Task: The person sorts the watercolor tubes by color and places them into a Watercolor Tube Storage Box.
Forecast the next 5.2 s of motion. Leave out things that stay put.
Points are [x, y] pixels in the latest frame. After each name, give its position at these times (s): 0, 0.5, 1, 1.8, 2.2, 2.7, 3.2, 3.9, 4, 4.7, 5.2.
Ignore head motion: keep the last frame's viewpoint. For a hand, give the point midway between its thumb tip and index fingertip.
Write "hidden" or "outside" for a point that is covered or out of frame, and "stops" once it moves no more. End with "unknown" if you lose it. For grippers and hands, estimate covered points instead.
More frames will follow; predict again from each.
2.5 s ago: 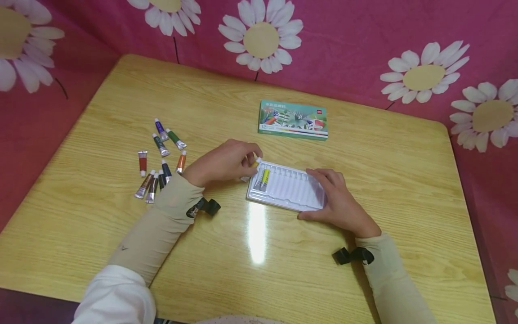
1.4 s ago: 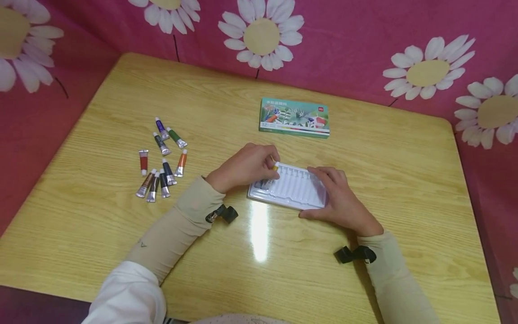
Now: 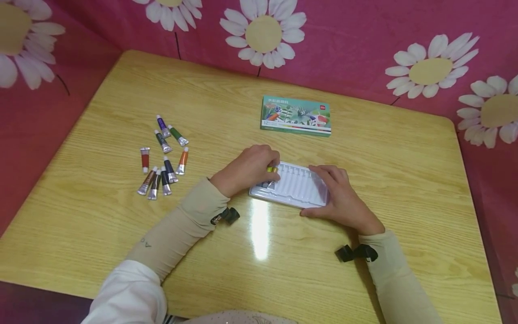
left hand: [280, 173] [281, 174] [281, 175] [278, 175] [280, 175] [280, 161] [268, 149] [255, 143] [251, 143] [198, 136] [181, 138]

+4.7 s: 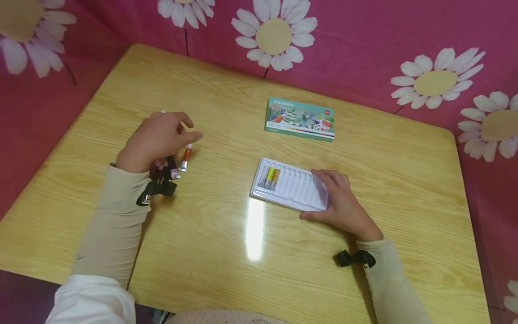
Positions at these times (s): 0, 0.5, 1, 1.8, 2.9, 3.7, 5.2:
orange paint tube: [186, 157] [186, 157] [186, 157] [186, 157] [186, 157] [186, 157] [197, 151]
left hand: [204, 133] [186, 134] [171, 139] [164, 119] [177, 116] [168, 129] [206, 153]

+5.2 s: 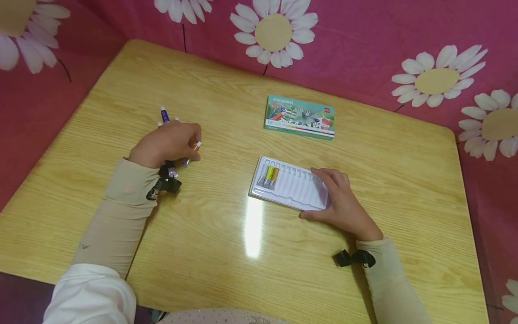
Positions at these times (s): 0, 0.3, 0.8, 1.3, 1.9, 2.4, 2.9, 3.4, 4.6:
orange paint tube: [195, 149] [198, 148] [199, 147] [201, 145] [202, 145] [206, 144] [211, 145] [221, 145] [252, 147]
left hand: [204, 152] [207, 150] [208, 148] [211, 147] [209, 146] [212, 145] [219, 144] [229, 147] [260, 148]

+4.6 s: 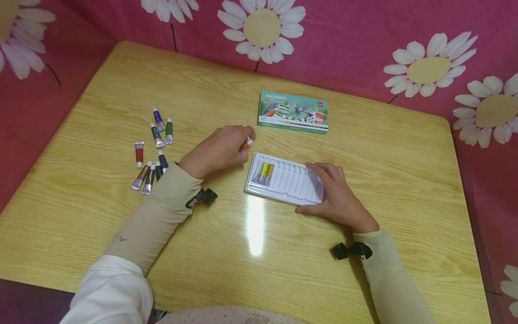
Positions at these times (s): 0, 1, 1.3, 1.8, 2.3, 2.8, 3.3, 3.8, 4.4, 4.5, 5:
orange paint tube: [245, 145] [274, 156] [278, 161] [277, 166] [276, 169] [273, 174] hidden hidden [275, 173] stops
left hand: [253, 145] [281, 156] [286, 160] [284, 164] [283, 168] [281, 173] [283, 173] [282, 174] [280, 179] stops

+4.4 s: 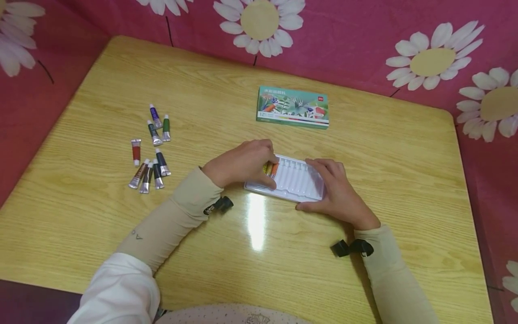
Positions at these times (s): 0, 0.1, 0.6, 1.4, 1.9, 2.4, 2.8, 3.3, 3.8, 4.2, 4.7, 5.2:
left hand: [279, 176] [280, 176] [279, 175] [278, 173] [278, 168] [260, 158] [244, 151] [224, 146] [196, 141] [175, 143] [155, 137] [148, 143]

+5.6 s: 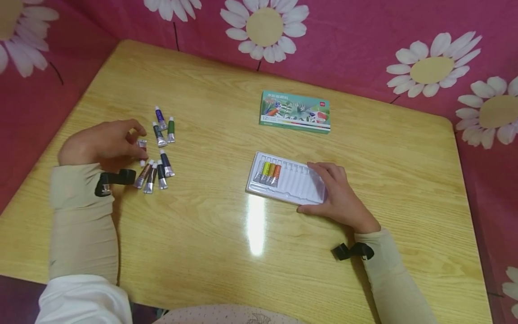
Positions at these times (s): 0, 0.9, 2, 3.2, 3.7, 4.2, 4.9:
red paint tube: [142, 148] [149, 135] [195, 137] [263, 156] [279, 172] [284, 174] [282, 180]
left hand: [155, 146] [161, 145] [202, 143] [267, 161] [284, 174] [287, 179] [287, 182]

